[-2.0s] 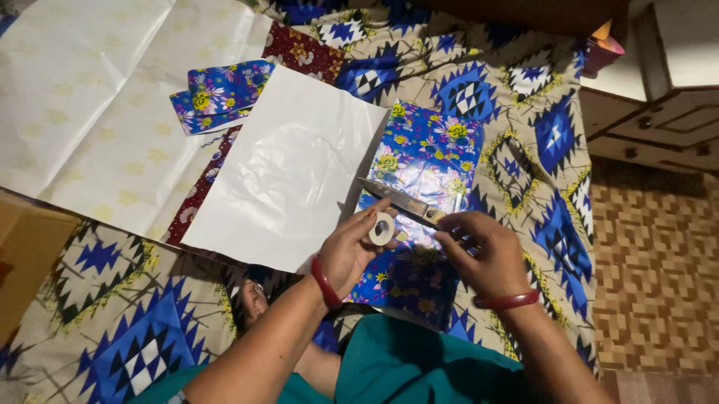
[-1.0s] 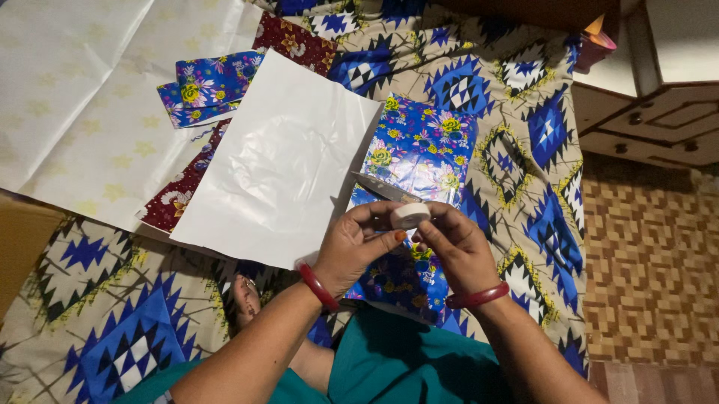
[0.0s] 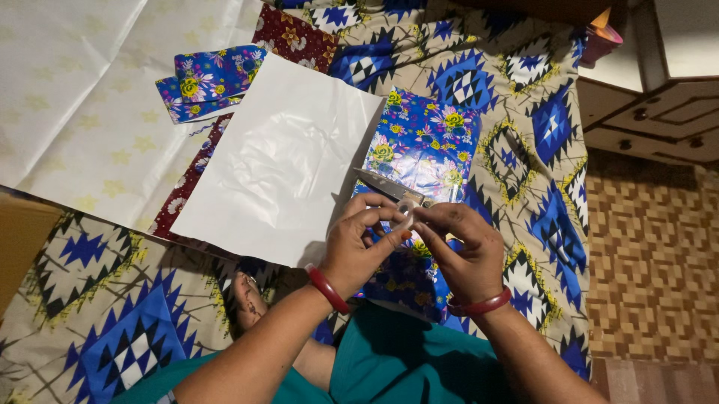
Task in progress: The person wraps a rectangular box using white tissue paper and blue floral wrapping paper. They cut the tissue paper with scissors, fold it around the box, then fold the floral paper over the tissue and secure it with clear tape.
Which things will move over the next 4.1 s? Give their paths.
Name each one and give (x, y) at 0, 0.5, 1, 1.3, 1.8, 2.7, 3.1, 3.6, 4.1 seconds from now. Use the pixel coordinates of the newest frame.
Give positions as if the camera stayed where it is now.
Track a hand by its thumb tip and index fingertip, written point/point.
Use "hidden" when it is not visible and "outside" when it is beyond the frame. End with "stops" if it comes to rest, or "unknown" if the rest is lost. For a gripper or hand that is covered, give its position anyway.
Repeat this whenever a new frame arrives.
roll of clear tape: (404, 215) (406, 222) (391, 212) (380, 206) (402, 229) (409, 247) (400, 243) (388, 248) (384, 246)
left hand: (407, 234)/(403, 219) (412, 247)/(409, 228) (406, 235)/(388, 220) (391, 224)/(379, 212) (410, 246)/(395, 232) (408, 249)/(411, 221) (397, 238)/(409, 222) (409, 249)/(410, 219) (404, 244)/(413, 216)
right hand: (419, 228)/(420, 213) (430, 220)/(427, 216) (424, 222)/(426, 218) (415, 231)/(418, 227) (452, 208)/(440, 205) (421, 229)/(441, 194) (428, 229)/(454, 193) (422, 229)/(434, 198) (418, 233)/(427, 202)

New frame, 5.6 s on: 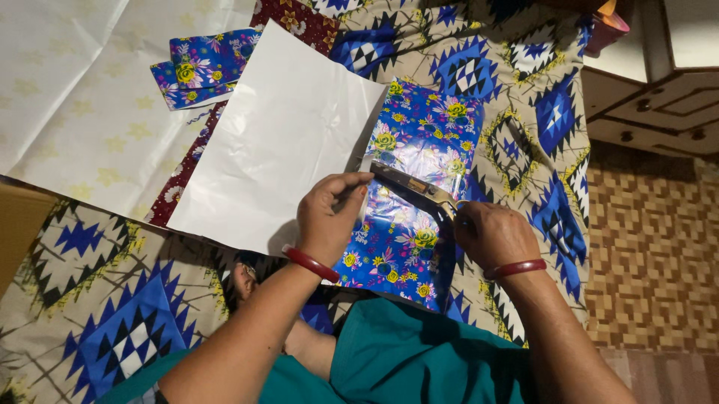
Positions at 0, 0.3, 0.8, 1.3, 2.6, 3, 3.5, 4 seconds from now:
metal scissors with brass handles: (433, 196) (444, 197) (454, 215) stops
roll of clear tape: hidden (351, 202) (352, 203) (357, 208) (359, 218) (363, 223) (364, 225) (368, 227)
left hand: (362, 188)/(368, 176) (351, 181)/(355, 168) (348, 182)/(355, 167) (358, 187)/(362, 172) (362, 197)/(354, 159) (366, 202)/(360, 167) (369, 204)/(363, 190) (372, 205)/(360, 189)
right hand: (456, 225)/(464, 222) (456, 238)/(480, 225) (474, 255)/(495, 250) (472, 256)/(493, 254) (479, 257)/(485, 244) (480, 259)/(481, 241) (477, 258)/(481, 242) (476, 254)/(485, 241)

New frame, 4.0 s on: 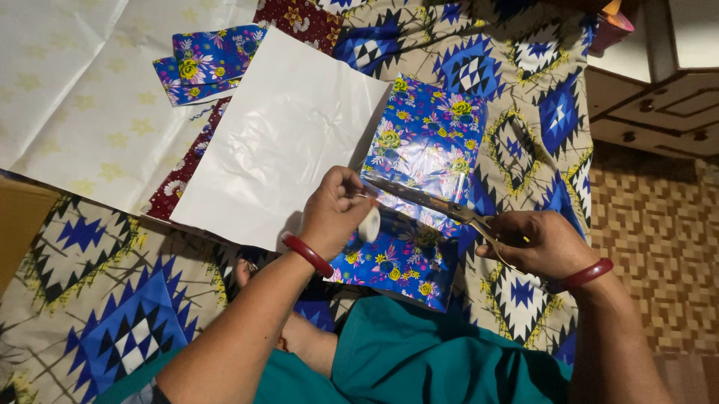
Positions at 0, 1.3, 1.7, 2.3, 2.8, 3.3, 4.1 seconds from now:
metal scissors with brass handles: (458, 212) (463, 223) (466, 228) (528, 180) (502, 188) (502, 188) hidden
roll of clear tape: (368, 223) (363, 222) (365, 227) (362, 219) (389, 247) hidden hidden
short piece of clear tape: hidden hidden hidden (364, 166) (411, 196) (416, 229) hidden
left hand: (372, 202)/(360, 185) (369, 203)/(376, 180) (373, 212)/(388, 191) (369, 204)/(358, 154) (397, 236)/(398, 165) (394, 257)/(418, 190) (395, 297)/(395, 216)
right hand: (476, 250)/(486, 237) (486, 259)/(504, 251) (487, 262)/(497, 251) (527, 215)/(534, 221) (463, 209)/(461, 197) (428, 232)/(425, 225) (441, 216)/(443, 210)

